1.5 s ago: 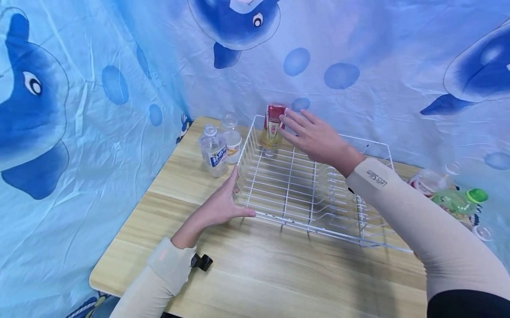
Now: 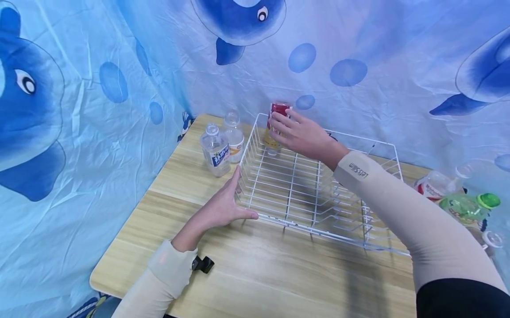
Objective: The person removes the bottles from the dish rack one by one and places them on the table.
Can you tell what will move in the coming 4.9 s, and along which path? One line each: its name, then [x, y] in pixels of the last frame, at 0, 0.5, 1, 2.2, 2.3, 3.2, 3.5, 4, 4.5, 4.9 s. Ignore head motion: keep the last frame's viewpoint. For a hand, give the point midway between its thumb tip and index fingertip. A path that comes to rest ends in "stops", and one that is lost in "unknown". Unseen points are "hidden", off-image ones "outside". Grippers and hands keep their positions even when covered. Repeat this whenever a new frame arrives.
right hand: [280, 135] [278, 135] [275, 134] [273, 132] stops

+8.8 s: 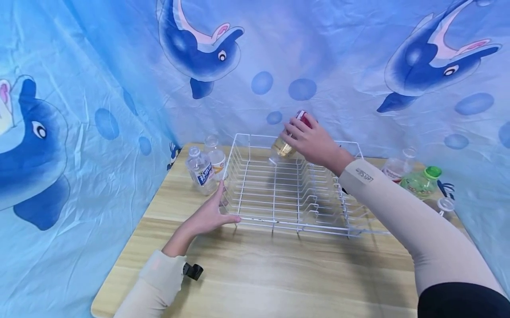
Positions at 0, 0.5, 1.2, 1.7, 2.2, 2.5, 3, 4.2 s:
tea bottle with red and gold label: [291, 137] [297, 140] [303, 144] [303, 146] [303, 147] [303, 150] stops
left hand: [225, 198] [228, 198] [239, 190] [241, 183] [248, 177] [252, 175] [256, 174] [270, 170]
right hand: [286, 139] [294, 141] [299, 145] [299, 146] [300, 148] [301, 150] [302, 152] [306, 153]

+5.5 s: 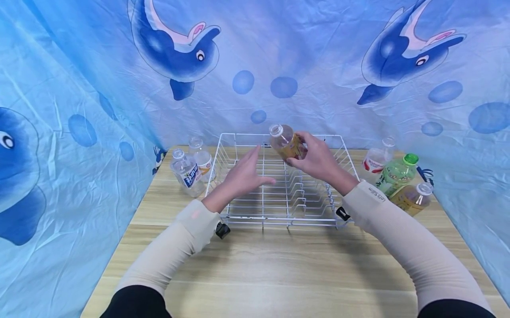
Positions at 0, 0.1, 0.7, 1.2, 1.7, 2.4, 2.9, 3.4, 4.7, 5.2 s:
tea bottle with red and gold label: [288, 144] [288, 144] [287, 147] [284, 148] [284, 148] [285, 145] [286, 145] [284, 145] [278, 146] [272, 146]
left hand: [264, 161] [265, 161] [274, 160] [279, 159] [282, 162] [283, 161] [283, 159] [279, 158] [274, 158] [270, 158]
right hand: [287, 147] [287, 147] [285, 148] [284, 150] [283, 151] [283, 150] [283, 150] [282, 152] [284, 159] [290, 165]

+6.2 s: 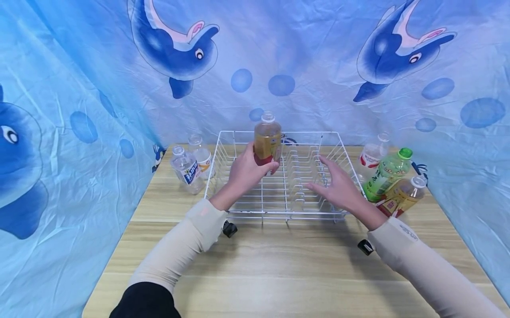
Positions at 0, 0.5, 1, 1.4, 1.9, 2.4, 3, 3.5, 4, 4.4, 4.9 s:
tea bottle with red and gold label: [267, 142] [257, 141] [244, 143] [233, 144] [224, 145] [216, 147] [204, 154] [191, 158] [177, 165] [176, 169] [176, 174]
left hand: [264, 154] [255, 154] [242, 155] [231, 154] [221, 155] [214, 157] [201, 163] [189, 167] [176, 173] [175, 177] [174, 182]
right hand: [311, 170] [316, 174] [326, 177] [330, 179] [337, 181] [342, 185] [343, 186] [346, 186] unknown

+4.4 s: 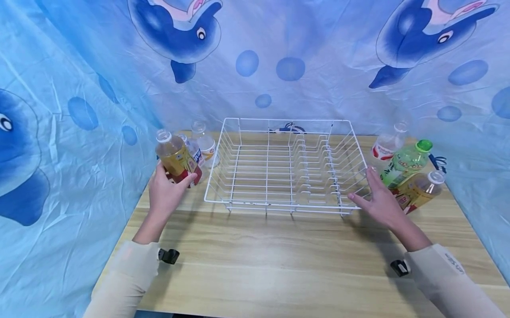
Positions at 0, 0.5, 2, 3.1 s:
tea bottle with red and gold label: [177, 159] [177, 164] [176, 174] [178, 177]
left hand: [177, 167] [176, 172] [173, 180] [175, 184]

